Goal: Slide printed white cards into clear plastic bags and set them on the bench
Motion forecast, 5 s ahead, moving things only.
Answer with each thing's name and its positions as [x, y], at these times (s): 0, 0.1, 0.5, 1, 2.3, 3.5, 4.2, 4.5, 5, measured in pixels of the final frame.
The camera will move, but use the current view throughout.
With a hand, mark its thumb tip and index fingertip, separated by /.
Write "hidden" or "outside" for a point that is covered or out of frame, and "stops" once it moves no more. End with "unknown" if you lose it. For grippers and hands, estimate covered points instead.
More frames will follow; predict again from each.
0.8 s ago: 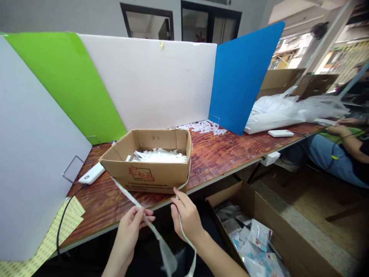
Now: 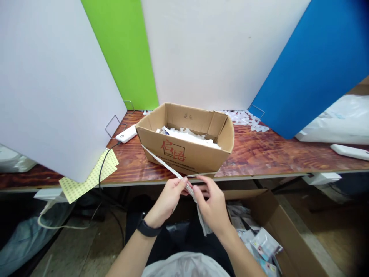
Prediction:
small cardboard box of white scraps: [186, 141] [186, 141] [186, 141] [186, 141] [186, 141] [186, 141] [182, 141] [183, 141] [169, 151]
long white plastic strap: [182, 178] [183, 179] [189, 184] [189, 186] [186, 188] [194, 191] [200, 175] [204, 174] [214, 172]
left hand: [191, 177]/[194, 187] [190, 177]/[195, 187] [186, 184]/[182, 175] [182, 189]/[184, 186] [194, 188]/[195, 197] [184, 190]/[184, 197] [185, 180]/[182, 188] [190, 183]/[188, 191] [204, 187]/[200, 199]
right hand: [196, 186]/[195, 175] [194, 193]/[192, 186] [204, 192]/[199, 193] [203, 193]/[200, 196] [208, 194]/[205, 186] [217, 188]/[207, 198] [233, 168]/[223, 177] [233, 163]/[225, 173] [230, 150]/[229, 165]

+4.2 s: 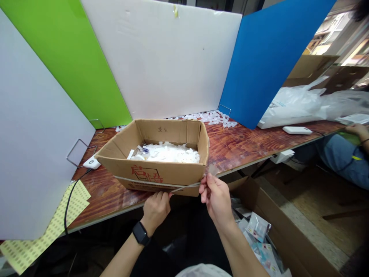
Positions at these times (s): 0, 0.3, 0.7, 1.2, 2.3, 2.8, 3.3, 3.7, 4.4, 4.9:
small cardboard box of white scraps: [157, 157] [159, 156] [145, 172] [141, 172] [138, 171] [138, 171] [140, 169] [143, 169] [141, 166] [136, 165]
long white plastic strap: [182, 187] [186, 185] [195, 179] [190, 175] [189, 181] [188, 184] [176, 193] [162, 199] [186, 173] [188, 168]
left hand: [169, 196]/[168, 205] [175, 197]/[175, 206] [188, 199]/[186, 213] [184, 192]/[187, 200] unknown
right hand: [209, 174]/[202, 184] [208, 168]/[205, 178] [206, 155]/[208, 169] [203, 147]/[201, 158] [180, 190]/[177, 193] [177, 197]/[174, 201] [191, 178]/[187, 181] [194, 178]/[190, 178] [190, 180]/[189, 185] [194, 174]/[191, 174]

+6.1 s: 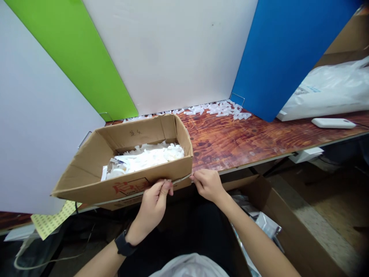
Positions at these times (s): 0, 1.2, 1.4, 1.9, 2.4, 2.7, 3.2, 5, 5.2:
small cardboard box of white scraps: [128, 162] [128, 165] [129, 161] [129, 160] [130, 164] [132, 164] [127, 164] [135, 176] [132, 178]
long white plastic strap: [180, 180] [112, 205] [202, 178] [155, 193] [99, 212] [98, 211] hidden [177, 182] [176, 182]
left hand: [168, 184]/[172, 195] [188, 178]/[188, 174] [190, 170]/[191, 170] [195, 159]/[196, 160] [208, 174]/[210, 171] [209, 169]/[208, 171] [207, 163]/[205, 168] [209, 148]/[204, 146] [203, 151]/[200, 149]
right hand: [192, 175]/[197, 184] [180, 195]/[178, 204] [175, 196]/[173, 197] [172, 192]/[172, 195] unknown

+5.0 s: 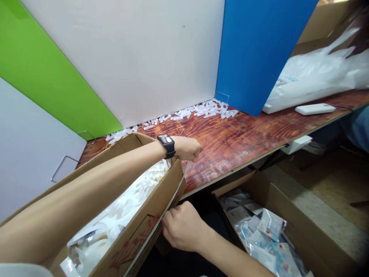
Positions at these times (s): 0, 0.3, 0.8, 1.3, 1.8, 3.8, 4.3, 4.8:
small cardboard box of white scraps: [112, 215] [113, 215] [88, 225] [98, 222] [111, 216] [135, 182] [139, 190] [138, 185]
long white plastic strap: [167, 209] [167, 208] [165, 210] hidden hidden [101, 222] [163, 228] [170, 231]
right hand: [165, 224]/[169, 224] [163, 228]/[165, 227] [166, 226]/[164, 224] [172, 217]/[171, 218] [175, 212]/[174, 215] [154, 274]/[155, 272] outside/[176, 265] [188, 227]/[200, 228]

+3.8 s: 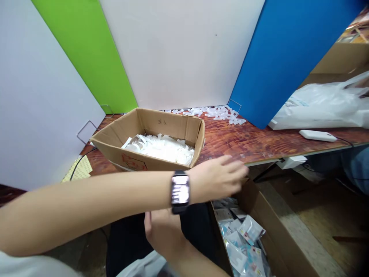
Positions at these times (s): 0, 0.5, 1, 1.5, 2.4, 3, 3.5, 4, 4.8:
small cardboard box of white scraps: [153, 145] [153, 152] [152, 150] [147, 150] [145, 152] [145, 152] [145, 151] [148, 151] [149, 154]
long white plastic strap: [121, 167] [165, 184] [170, 187] [169, 188] [160, 189] [160, 188] [165, 188] [168, 189] [163, 189]
left hand: [225, 188]/[231, 191] [172, 188]/[173, 191] [166, 188]/[167, 196] [159, 194]/[160, 199] [150, 195]/[151, 186] [150, 195]/[152, 186] [153, 192]/[150, 182] [185, 188]/[191, 192] [171, 183]/[176, 194]
right hand: [151, 213]/[151, 213] [169, 215]/[173, 203] [185, 185]/[193, 190] [185, 188]/[184, 187] [182, 189]/[178, 189] [184, 182]/[185, 183] [184, 182]/[183, 182] [183, 180]/[183, 181] [175, 183]/[172, 186]

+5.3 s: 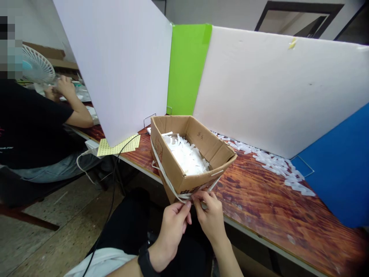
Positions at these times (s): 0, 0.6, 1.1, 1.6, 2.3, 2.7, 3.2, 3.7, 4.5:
small cardboard box of white scraps: [187, 158] [184, 155] [181, 152] [181, 149] [175, 146] stops
long white plastic strap: [182, 198] [174, 193] [173, 188] [174, 193] [146, 187] [150, 185] [165, 194] [158, 200] [157, 185]
left hand: [190, 200]/[190, 219] [183, 194]/[177, 211] [157, 167]/[161, 178] [151, 167]/[149, 176] [142, 173]/[145, 175] [140, 174]/[143, 178] [144, 189]/[150, 182] [160, 193]/[155, 204] [160, 195]/[166, 201]
right hand: [197, 196]/[192, 198] [186, 205]/[187, 207] [184, 200]/[190, 209] [191, 196]/[186, 197] [145, 231]/[142, 234] [148, 227]/[145, 236] [170, 218]/[175, 206] [163, 217]/[159, 221] [164, 194]/[152, 195]

